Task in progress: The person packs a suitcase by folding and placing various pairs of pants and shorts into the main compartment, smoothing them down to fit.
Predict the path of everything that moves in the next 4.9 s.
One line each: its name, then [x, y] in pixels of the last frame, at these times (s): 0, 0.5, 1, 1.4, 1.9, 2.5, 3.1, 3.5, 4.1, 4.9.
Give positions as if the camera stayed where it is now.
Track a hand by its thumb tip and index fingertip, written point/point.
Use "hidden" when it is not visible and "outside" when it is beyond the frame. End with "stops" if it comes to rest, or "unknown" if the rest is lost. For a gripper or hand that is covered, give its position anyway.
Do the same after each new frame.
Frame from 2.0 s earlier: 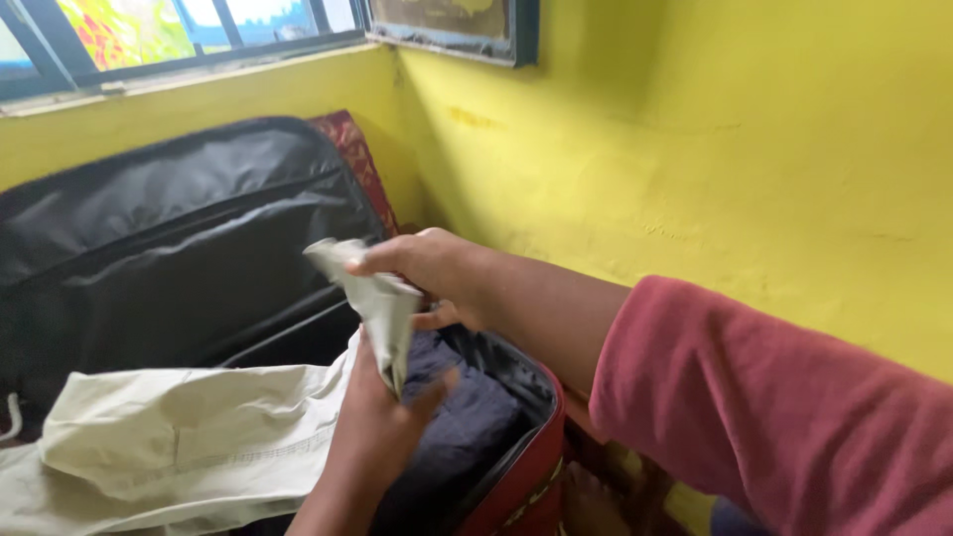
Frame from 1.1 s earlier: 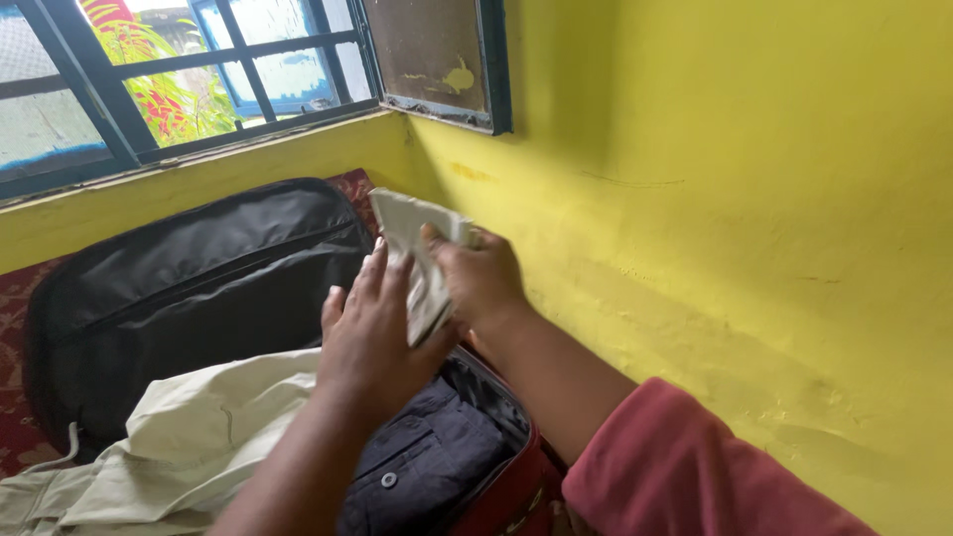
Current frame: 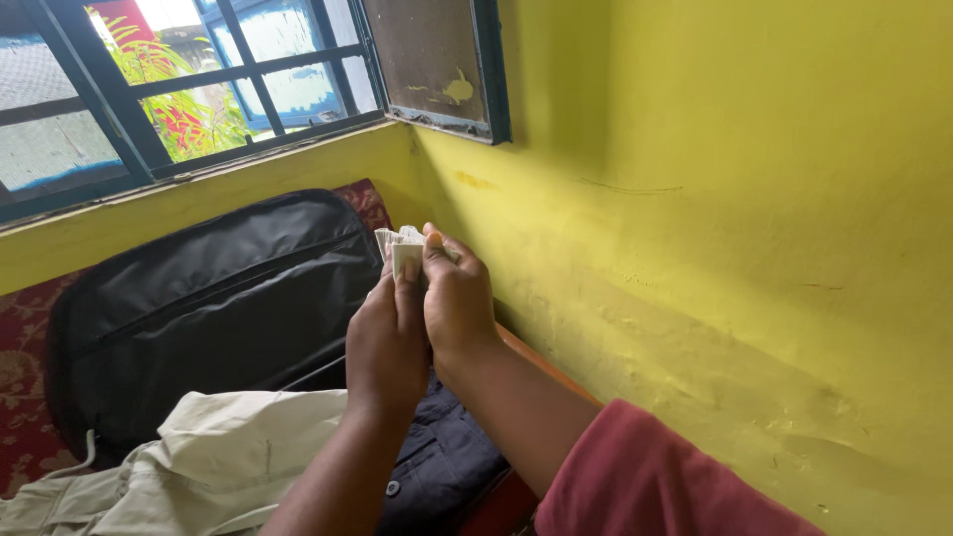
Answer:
cream drawstring pants: [246, 447] [246, 463] [298, 397] [347, 468] [281, 498] [224, 511] outside outside outside outside
left hand: [405, 273]/[419, 270] [445, 313]/[409, 253] [462, 371]/[393, 312] [486, 490]/[418, 412] [344, 359]/[379, 364] [117, 465]/[143, 459] [72, 533]/[102, 519] outside outside outside/[84, 506]
right hand: [434, 240]/[418, 227] [392, 275]/[419, 241] [586, 203]/[576, 200] [656, 169]/[642, 158] [442, 203]/[447, 193] [136, 465]/[131, 449] [186, 504]/[238, 455] [165, 492]/[195, 474] [156, 489]/[153, 479] [169, 493]/[167, 491]

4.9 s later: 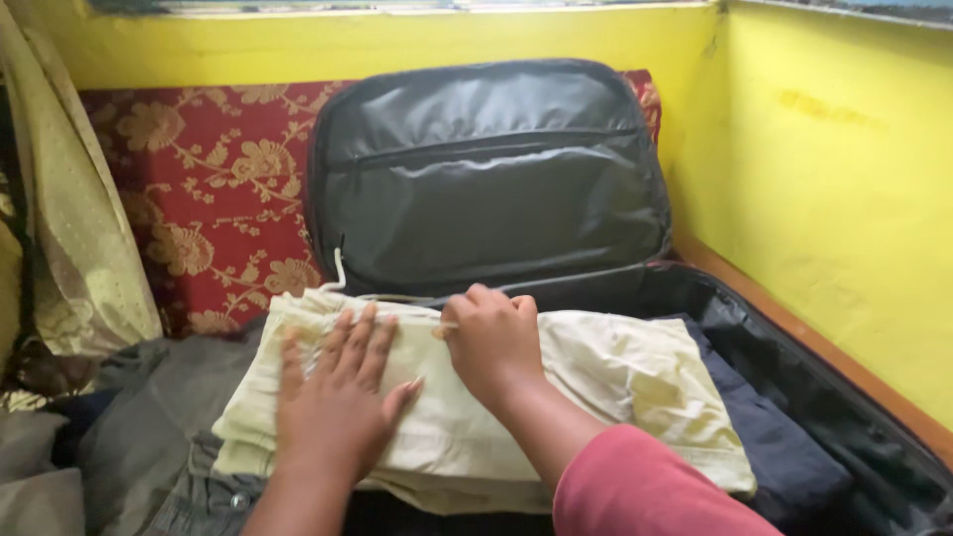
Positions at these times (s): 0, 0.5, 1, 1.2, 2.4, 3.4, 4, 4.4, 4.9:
cream drawstring pants: [462, 409] [466, 382] [479, 384] [475, 389] [444, 376] [468, 386] [466, 383] [475, 386] [487, 382]
left hand: [415, 381]/[398, 310] [440, 377]/[423, 322] [401, 364]/[370, 306] [434, 350]/[399, 297] [560, 403]/[548, 359] [527, 397]/[520, 351] [425, 362]/[406, 308] [337, 331]/[264, 319] [285, 335]/[293, 353]
right hand: [450, 329]/[447, 326] [427, 387]/[439, 335] [607, 356]/[632, 304] [624, 335]/[655, 293] [611, 345]/[643, 310] [536, 395]/[537, 345] [535, 395]/[537, 347] [527, 390]/[530, 340] [340, 381]/[399, 333]

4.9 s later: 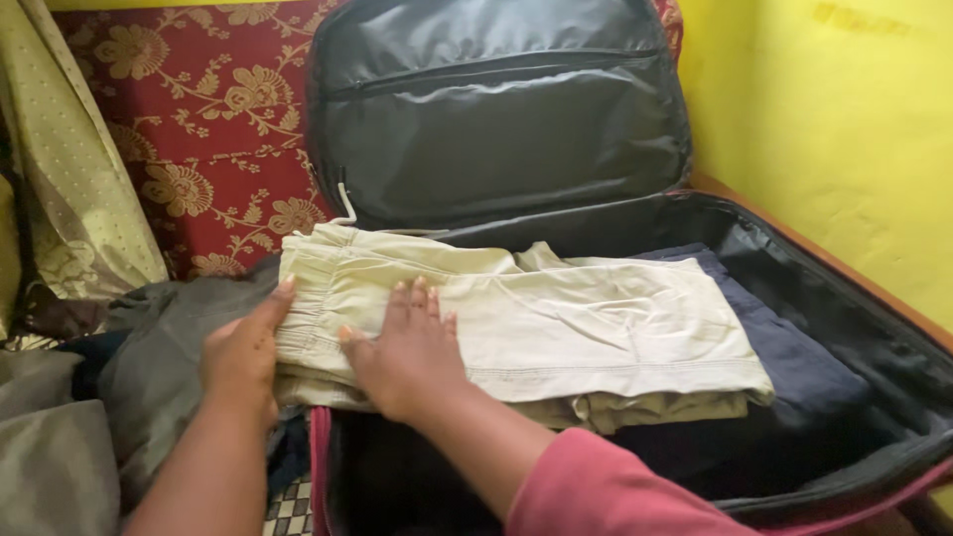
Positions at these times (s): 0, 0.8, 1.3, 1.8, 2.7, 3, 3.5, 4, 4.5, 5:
cream drawstring pants: [499, 331] [498, 339] [549, 322] [589, 248] [537, 161] [584, 206] [536, 204] [535, 146] outside [491, 363]
left hand: [287, 286]/[296, 306] [271, 284]/[284, 328] [276, 240]/[316, 219] [413, 143]/[405, 79] outside outside outside outside outside [336, 386]/[360, 315]
right hand: [348, 332]/[406, 283] [301, 366]/[308, 287] [382, 283]/[398, 200] [647, 105]/outside unknown

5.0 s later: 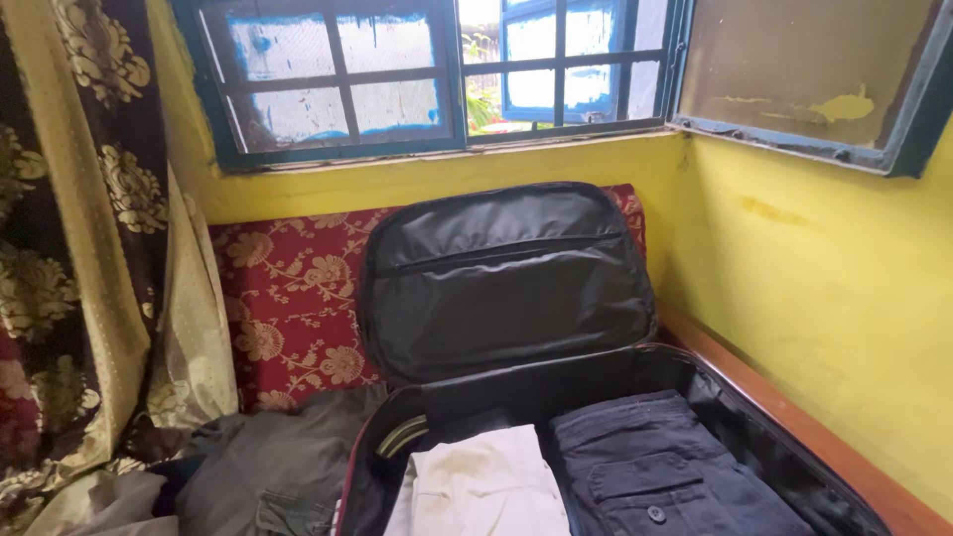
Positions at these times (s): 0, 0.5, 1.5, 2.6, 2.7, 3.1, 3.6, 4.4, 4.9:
cream drawstring pants: [479, 488] [478, 463] [497, 509] [480, 509] [484, 514] stops
left hand: [375, 499]/[396, 446] [395, 422]/[412, 416] [432, 433]/[384, 442] [466, 469]/[449, 427] [470, 469]/[453, 425] [465, 444]/[430, 401] [483, 462]/[464, 424] [502, 515]/[479, 451] [474, 511]/[461, 450]
right hand: outside/[578, 478] [544, 431]/[520, 421] [528, 421]/[537, 407] [485, 453]/[493, 408] [475, 462]/[476, 404] [485, 453]/[505, 403] [492, 422]/[522, 376] [495, 449]/[509, 404] [497, 450]/[512, 406]

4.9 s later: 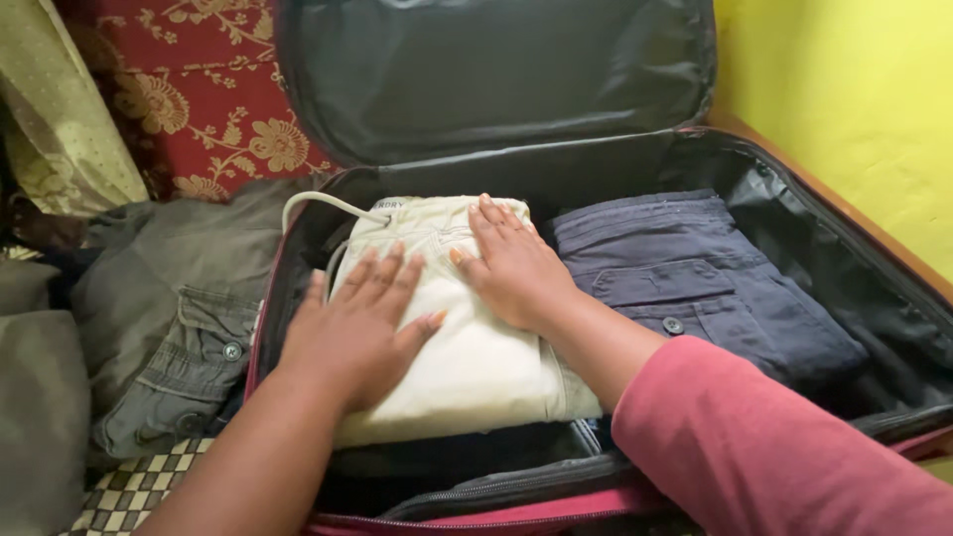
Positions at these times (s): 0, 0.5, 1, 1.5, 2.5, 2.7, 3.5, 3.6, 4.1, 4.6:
cream drawstring pants: [447, 328] [455, 323] [457, 311] [440, 324] [445, 327] [431, 336] [435, 333] [435, 334] [440, 331] [429, 342]
left hand: [429, 319]/[414, 253] [409, 298]/[397, 246] [389, 286]/[366, 237] [386, 286]/[365, 241] [410, 297]/[408, 278] [362, 260]/[374, 223] [378, 263]/[361, 251] [386, 260]/[369, 256] [416, 264]/[393, 222] [336, 243]/[317, 190]
right hand: [460, 253]/[480, 205] [479, 246]/[485, 209] [381, 354]/[404, 279] [472, 296]/[496, 236] [406, 254]/[422, 213] [404, 268]/[428, 220] [404, 270]/[426, 222] [407, 270]/[427, 222] [425, 266]/[423, 221] [412, 270]/[427, 225]

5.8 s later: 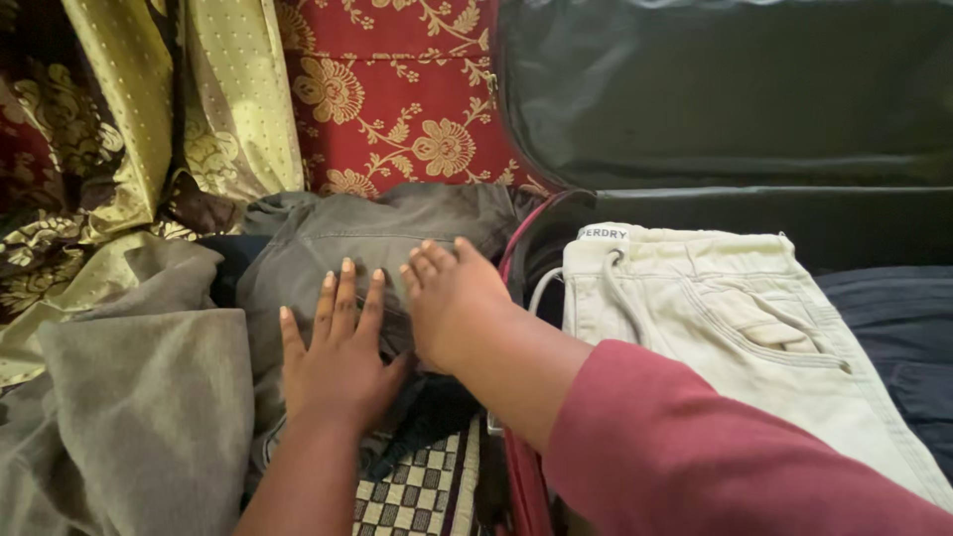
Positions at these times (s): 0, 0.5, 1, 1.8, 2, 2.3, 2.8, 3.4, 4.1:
grey cargo pants: [350, 275] [340, 275] [349, 283] hidden hidden outside [932, 444] [919, 412] [878, 427]
left hand: [414, 356]/[379, 265] [376, 307]/[374, 294] [349, 249]/[325, 256] unknown
right hand: [428, 334]/[407, 264] [423, 332]/[409, 274] [403, 303]/[382, 230] [882, 62]/outside outside outside outside [788, 273]/[819, 189] [904, 223]/[898, 197]

